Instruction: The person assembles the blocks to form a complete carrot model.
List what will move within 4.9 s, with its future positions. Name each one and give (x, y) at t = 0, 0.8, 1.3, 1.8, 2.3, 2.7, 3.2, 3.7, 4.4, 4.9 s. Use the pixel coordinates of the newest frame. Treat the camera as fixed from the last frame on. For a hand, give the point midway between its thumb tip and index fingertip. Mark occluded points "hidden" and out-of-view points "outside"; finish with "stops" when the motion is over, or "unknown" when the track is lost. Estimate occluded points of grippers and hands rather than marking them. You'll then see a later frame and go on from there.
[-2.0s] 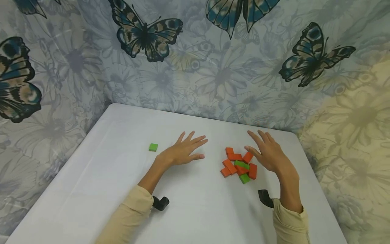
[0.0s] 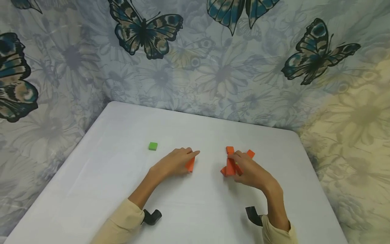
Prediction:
orange rectangular block: (191, 164) (189, 179) (188, 179) (189, 179) (188, 179) (188, 184) stops
orange rectangular block: (230, 167) (199, 180) stops
orange rectangular block: (250, 154) (250, 154) (250, 154) (250, 154) (250, 154) (248, 156) (255, 161) (258, 161) (210, 178) (204, 180)
left hand: (200, 163) (196, 180) (195, 182) (194, 182) (195, 181) (196, 189) stops
right hand: (236, 168) (202, 182) (198, 181) (197, 180) (216, 166) (258, 154) (259, 162) (261, 162) (214, 179) (201, 179)

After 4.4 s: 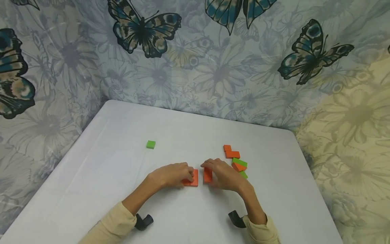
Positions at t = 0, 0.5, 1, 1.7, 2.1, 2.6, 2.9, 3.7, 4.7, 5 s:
orange square block: (227, 148) (227, 148) (227, 148) (227, 148) (222, 148) (219, 149) (207, 164) (190, 193) stops
right hand: (211, 177) (199, 178) (212, 163) (236, 156) (226, 152) (223, 151) (212, 166) (194, 191) (227, 167) (230, 173)

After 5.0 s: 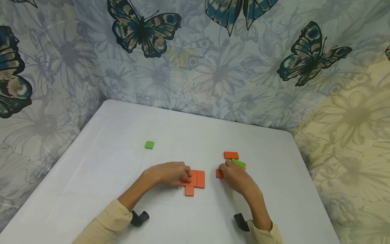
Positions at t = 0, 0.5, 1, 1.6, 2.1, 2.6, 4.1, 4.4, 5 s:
orange square block: (219, 174) (219, 176) (206, 189) (198, 192) stops
orange rectangular block: (231, 155) (231, 155) (231, 155) (231, 155) (231, 155) (231, 155) (204, 188) (194, 203) (193, 200)
right hand: (229, 174) (225, 178) (210, 192) (202, 195) (202, 195) (205, 183) (213, 191) (204, 207) (198, 205)

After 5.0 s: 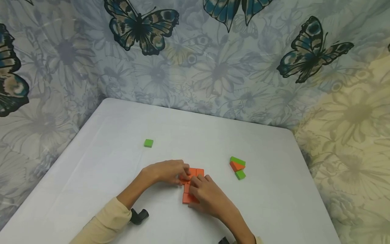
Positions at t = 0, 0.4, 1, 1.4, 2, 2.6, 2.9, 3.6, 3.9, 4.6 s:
orange triangular block: (236, 166) (236, 166) (230, 167) (228, 168) (216, 178) (190, 206) stops
right hand: (196, 203) (197, 196) (237, 169) (235, 170) (221, 181) (197, 210) (196, 210) (238, 167) (246, 165) (245, 166)

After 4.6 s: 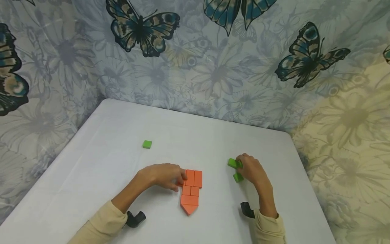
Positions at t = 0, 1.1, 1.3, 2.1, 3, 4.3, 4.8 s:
green rectangular block: (235, 163) (193, 163) (191, 165) stops
green square block: (238, 178) (238, 178) (238, 178) hidden (240, 178) (201, 161) (199, 162)
right hand: (243, 167) (200, 164) (199, 165) (212, 162) (244, 180) (206, 163) (204, 167)

